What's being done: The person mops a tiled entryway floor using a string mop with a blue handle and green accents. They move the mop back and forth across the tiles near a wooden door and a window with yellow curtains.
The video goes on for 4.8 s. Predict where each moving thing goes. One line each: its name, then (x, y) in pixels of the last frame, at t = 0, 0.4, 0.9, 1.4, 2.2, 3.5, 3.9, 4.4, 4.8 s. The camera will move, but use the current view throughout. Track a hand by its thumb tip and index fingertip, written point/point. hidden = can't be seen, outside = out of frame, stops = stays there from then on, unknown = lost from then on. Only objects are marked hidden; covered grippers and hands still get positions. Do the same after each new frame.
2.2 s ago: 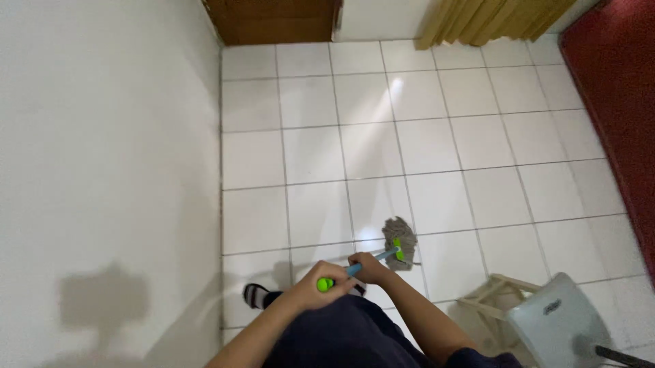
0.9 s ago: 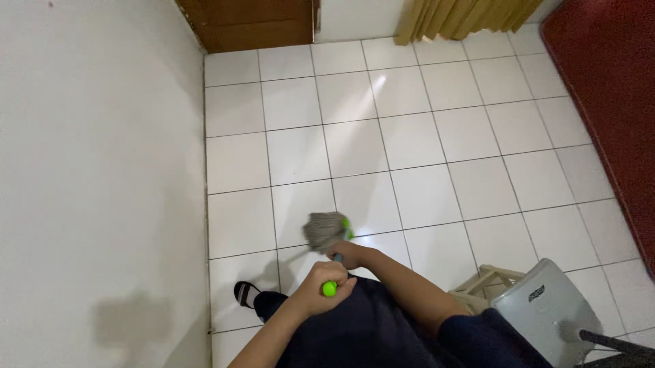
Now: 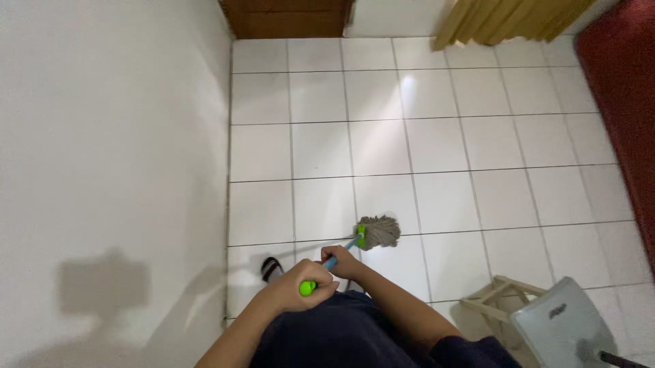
string mop with blue handle: (351, 243) (243, 240) (264, 244) (380, 240) (337, 232) (360, 206) (412, 215) (354, 195) (249, 182)
left hand: (333, 288)/(316, 297) (250, 283)/(224, 299) (304, 298)/(283, 308) (379, 283)/(354, 287) (321, 277)/(301, 289) (372, 241)/(345, 243) (393, 236)/(373, 240) (321, 211)/(298, 219) (253, 210)/(235, 220)
right hand: (322, 267)/(327, 265) (226, 267)/(238, 264) (261, 274)/(280, 272) (355, 253)/(367, 255) (315, 254)/(321, 255) (339, 230)/(350, 231) (381, 229)/(388, 231) (318, 218)/(329, 218) (237, 213)/(249, 210)

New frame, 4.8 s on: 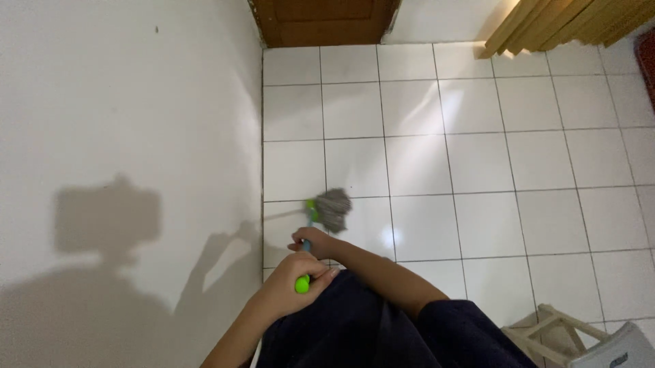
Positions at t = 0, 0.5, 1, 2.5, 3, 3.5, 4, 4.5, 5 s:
string mop with blue handle: (311, 225) (296, 224) (419, 209) (328, 196) (391, 205) (390, 208) (311, 220) (393, 196) (490, 175)
left hand: (333, 275)/(315, 288) (349, 283)/(322, 291) (437, 254)/(416, 256) (343, 207)/(340, 167) (431, 223)/(426, 221) (417, 220)/(415, 220) (334, 227)/(334, 222) (425, 221)/(425, 221) (517, 208)/(493, 210)
right hand: (291, 249)/(303, 245) (293, 255)/(307, 253) (392, 235)/(399, 235) (331, 190)/(334, 204) (513, 192)/(522, 206) (486, 194)/(496, 204) (375, 205)/(375, 208) (517, 189)/(515, 205) (573, 209)/(581, 217)

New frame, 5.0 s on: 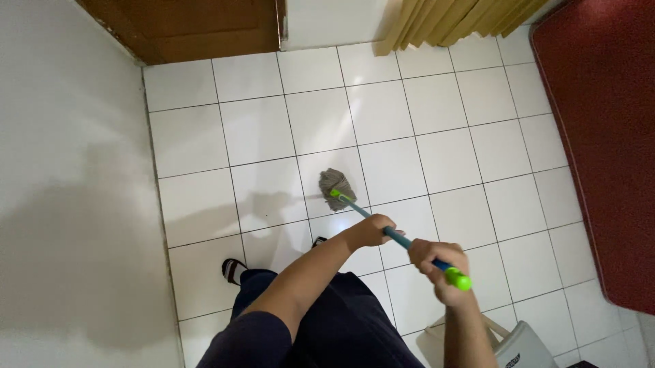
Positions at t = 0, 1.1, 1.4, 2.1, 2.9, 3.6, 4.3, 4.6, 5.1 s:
string mop with blue handle: (365, 214) (224, 216) (288, 208) (293, 193) (195, 185) (351, 153) (266, 137) (203, 142) (211, 145)
left hand: (402, 236)/(381, 239) (272, 232)/(271, 236) (329, 236)/(311, 243) (318, 220)/(315, 222) (240, 207)/(242, 210) (378, 190)/(359, 195) (301, 167)/(284, 172) (248, 173)/(247, 173) (263, 162)/(262, 154)
right hand: (420, 268)/(428, 276) (274, 232)/(285, 243) (302, 260)/(307, 264) (308, 225)/(324, 234) (221, 195)/(237, 205) (359, 212)/(361, 209) (269, 169)/(283, 176) (222, 153)/(236, 159) (264, 147)/(265, 144)

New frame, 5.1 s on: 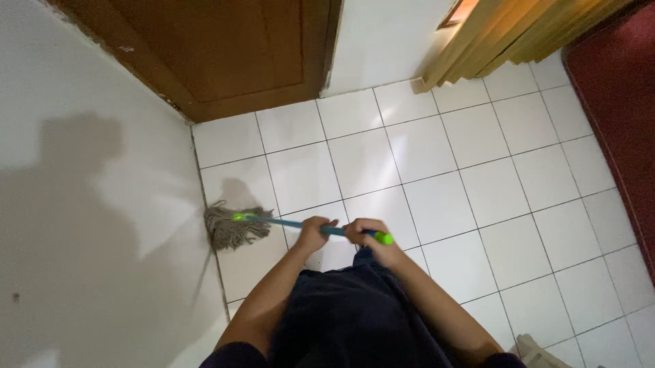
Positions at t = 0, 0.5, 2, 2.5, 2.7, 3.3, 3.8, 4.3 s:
string mop with blue handle: (291, 224) (406, 214) (307, 208) (422, 185) (424, 183) (303, 169) (254, 174) (334, 159)
left hand: (334, 230)/(332, 222) (461, 232)/(461, 225) (345, 231)/(341, 211) (427, 209)/(418, 209) (426, 213)/(418, 216) (325, 193)/(317, 200) (292, 182)/(284, 187) (371, 178)/(370, 173)
right hand: (353, 233)/(354, 229) (522, 223)/(526, 228) (337, 232)/(361, 240) (410, 233)/(428, 240) (406, 242)/(424, 243) (295, 213)/(316, 212) (289, 182)/(300, 187) (394, 139)/(402, 160)

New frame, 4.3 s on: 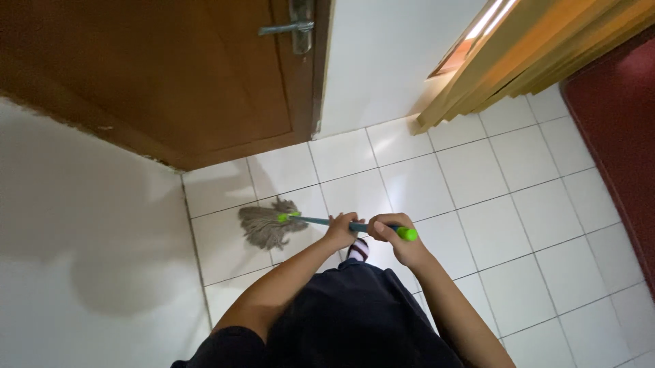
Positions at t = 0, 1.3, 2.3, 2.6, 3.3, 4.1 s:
string mop with blue handle: (317, 221) (222, 189) (340, 144) (363, 152) (221, 201) (331, 231)
left hand: (360, 229)/(359, 224) (239, 214)/(240, 207) (375, 165)/(366, 174) (383, 181)/(367, 188) (266, 213)/(249, 230) (365, 250)/(347, 260)
right hand: (372, 221)/(382, 242) (181, 228)/(204, 225) (364, 173)/(375, 183) (354, 206)/(363, 206) (228, 231)/(245, 237) (350, 311)/(363, 320)

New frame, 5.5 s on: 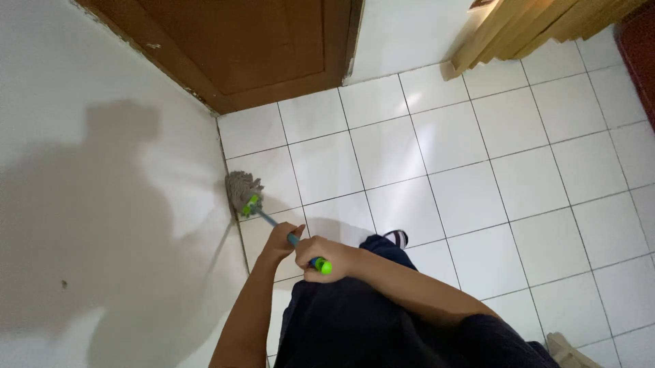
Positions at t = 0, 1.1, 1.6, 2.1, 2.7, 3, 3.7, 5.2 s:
string mop with blue handle: (270, 221) (444, 214) (317, 253) (305, 271) (433, 258) (459, 269) (300, 305) (465, 301)
left hand: (304, 224)/(291, 244) (461, 233)/(441, 245) (343, 250)/(336, 263) (342, 261)/(329, 278) (456, 281)/(442, 283) (477, 292)/(456, 300) (329, 297)/(325, 289) outside
right hand: (301, 271)/(321, 270) (479, 294)/(492, 300) (364, 299)/(383, 302) (350, 332)/(372, 337) (467, 355)/(471, 355) outside (343, 361)/(358, 362) (425, 304)/(436, 308)

